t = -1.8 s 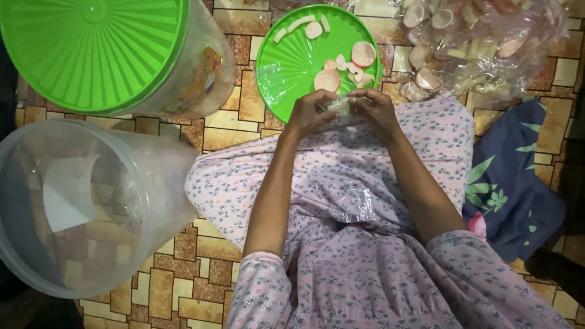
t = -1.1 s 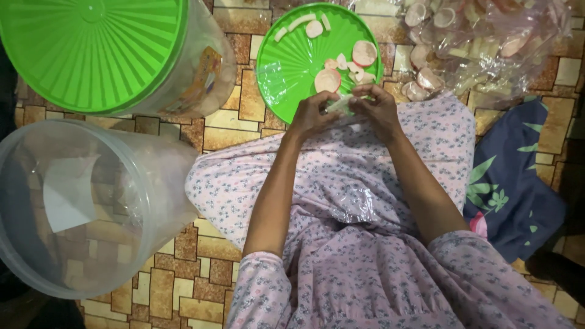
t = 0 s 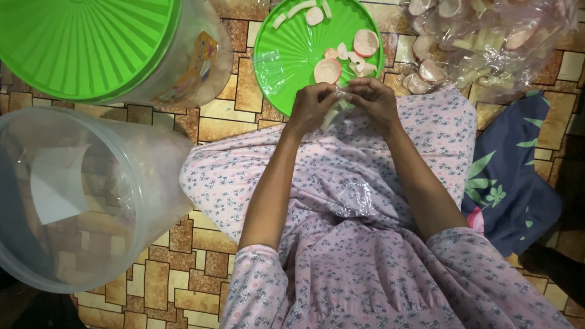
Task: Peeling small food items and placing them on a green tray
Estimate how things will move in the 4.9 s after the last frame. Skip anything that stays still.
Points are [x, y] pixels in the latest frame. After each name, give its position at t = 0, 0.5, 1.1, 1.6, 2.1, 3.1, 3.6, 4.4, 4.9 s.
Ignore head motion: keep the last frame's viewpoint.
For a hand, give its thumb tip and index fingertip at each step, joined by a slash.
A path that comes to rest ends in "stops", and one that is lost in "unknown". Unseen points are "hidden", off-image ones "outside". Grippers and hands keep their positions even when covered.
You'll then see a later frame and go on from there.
small clear plastic bag with cracker sticks: [336, 108] [339, 105] [345, 93] [341, 101] [341, 98] [304, 63] [294, 50] [316, 69] [327, 89]
short pale cracker stick: [326, 9] [326, 9] [326, 9] [326, 9] [326, 9] [326, 9] [326, 9] [355, 79] [361, 86]
left hand: [341, 97]/[341, 93] [337, 94]/[341, 94] [341, 92]/[339, 78] [341, 97]/[340, 88] [339, 94]/[338, 86] [293, 56]/[294, 58] [280, 47]/[281, 47] [300, 61]/[301, 59] [318, 81]/[318, 76]
right hand: [343, 97]/[349, 79] [340, 104]/[341, 84] [359, 83]/[368, 69] [354, 89]/[362, 70] [350, 94]/[357, 72] [353, 49]/[356, 42] [329, 23]/[338, 8] [358, 86]/[364, 77] [362, 93]/[364, 83]

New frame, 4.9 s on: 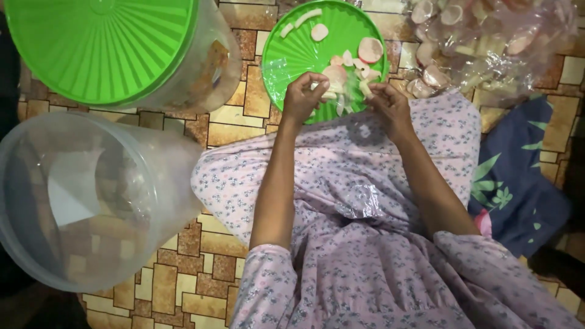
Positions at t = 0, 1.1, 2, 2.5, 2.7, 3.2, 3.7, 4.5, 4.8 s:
small clear plastic bag with cracker sticks: [335, 90] [342, 96] [348, 102] [345, 104] [346, 103] [346, 105] stops
short pale cracker stick: [367, 90] [363, 104] [370, 103] [367, 105] [369, 102] [365, 103] [365, 101] [358, 97] [356, 97]
left hand: [327, 83]/[327, 79] [336, 88]/[335, 83] [340, 95]/[340, 87] [342, 100]/[343, 89] [342, 101]/[343, 91] [343, 105]/[344, 92] [352, 115]/[350, 95] [354, 116]/[350, 99] [353, 116]/[350, 103]
right hand: [368, 96]/[369, 87] [370, 103]/[358, 98] [368, 102]/[362, 96] [358, 108]/[360, 95] [361, 105]/[362, 91] [357, 106]/[362, 94] [362, 105]/[362, 92] [364, 100]/[369, 89] [364, 100]/[368, 92]

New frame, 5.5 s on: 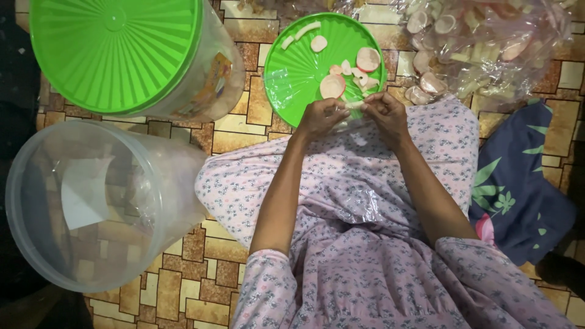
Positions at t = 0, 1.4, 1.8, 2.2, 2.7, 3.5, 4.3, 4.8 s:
left hand: [354, 115]/[349, 108] [351, 114]/[348, 105] [348, 109]/[346, 102] [345, 106]/[344, 100] [352, 114]/[347, 102] [351, 113]/[349, 108] [346, 113]/[342, 113] [335, 94]/[336, 88]
right hand: [360, 105]/[364, 98] [355, 109]/[357, 99] [357, 107]/[362, 100] [362, 104]/[367, 100] [356, 107]/[360, 101] [349, 112]/[350, 109] [348, 118]/[354, 119] [356, 111]/[357, 112]

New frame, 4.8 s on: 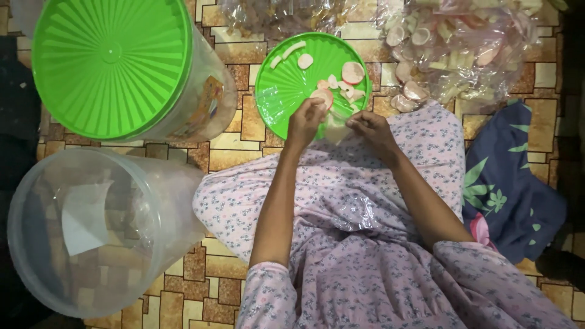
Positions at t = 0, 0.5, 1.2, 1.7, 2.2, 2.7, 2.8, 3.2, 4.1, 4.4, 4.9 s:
small clear plastic bag with cracker sticks: [336, 129] [432, 74] [468, 16] hidden hidden hidden hidden hidden hidden hidden hidden
small empty clear plastic bag: [356, 213] [356, 213] [356, 213] [356, 213] [356, 213] [350, 210] [347, 212] [341, 204] [334, 125] [330, 125] [334, 122]
left hand: [322, 108]/[322, 103] [317, 106]/[319, 102] [321, 110]/[322, 107] [314, 105]/[315, 111] [304, 107]/[306, 99] [308, 129]/[313, 121] [306, 139]/[311, 132] [307, 148]/[310, 144] [331, 129]/[322, 117] [323, 126]/[323, 123] [319, 122]/[315, 125]
right hand: [343, 123]/[344, 124] [457, 68]/[458, 72] [473, 42]/[484, 20] [372, 125]/[371, 116] [342, 207]/[331, 188] [348, 205]/[343, 194] [343, 225]/[338, 207] [342, 214]/[335, 201] [340, 130]/[347, 102] [338, 132]/[343, 105] [349, 117]/[350, 111]

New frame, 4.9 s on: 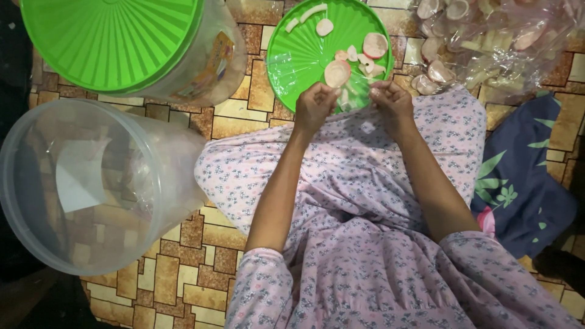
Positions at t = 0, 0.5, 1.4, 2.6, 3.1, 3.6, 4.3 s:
left hand: [339, 94]/[333, 97] [329, 88]/[329, 87] [333, 92]/[332, 88] [349, 107]/[346, 109] [352, 108]/[345, 111] [336, 92]/[334, 84] [331, 93]/[332, 84]
right hand: [370, 92]/[372, 86] [366, 93]/[364, 90] [363, 96]/[362, 95] [351, 108]/[352, 105] [355, 101]/[355, 103] [365, 98]/[365, 92] [364, 100]/[366, 90]

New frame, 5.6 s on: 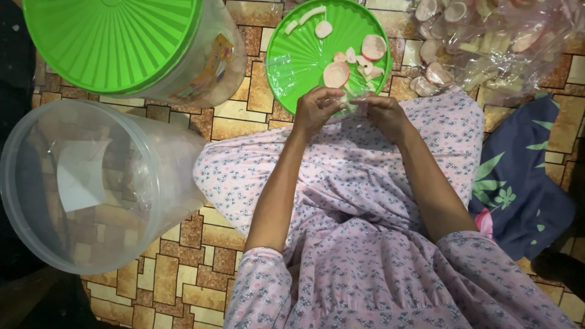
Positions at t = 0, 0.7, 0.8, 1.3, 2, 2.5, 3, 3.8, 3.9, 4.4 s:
small empty clear plastic bag: [350, 101] [345, 101] [345, 101] [346, 97] [349, 98] [343, 92] [293, 73] [283, 45] [281, 43] [286, 47]
left hand: [346, 108]/[342, 94] [337, 100]/[338, 97] [337, 100]/[336, 97] [333, 99]/[332, 95] [332, 97]/[331, 92] [323, 91]/[322, 86] [277, 70]/[273, 65] [271, 49]/[270, 47] [272, 49]/[271, 46] [275, 53]/[274, 49]
right hand: [360, 109]/[353, 102] [360, 105]/[353, 95] [359, 105]/[354, 95] [361, 101]/[356, 92] [366, 91]/[366, 103] [366, 92]/[370, 84] [368, 74]/[368, 70] [334, 24]/[327, 6] [331, 18]/[327, 1] [324, 15]/[324, 9]

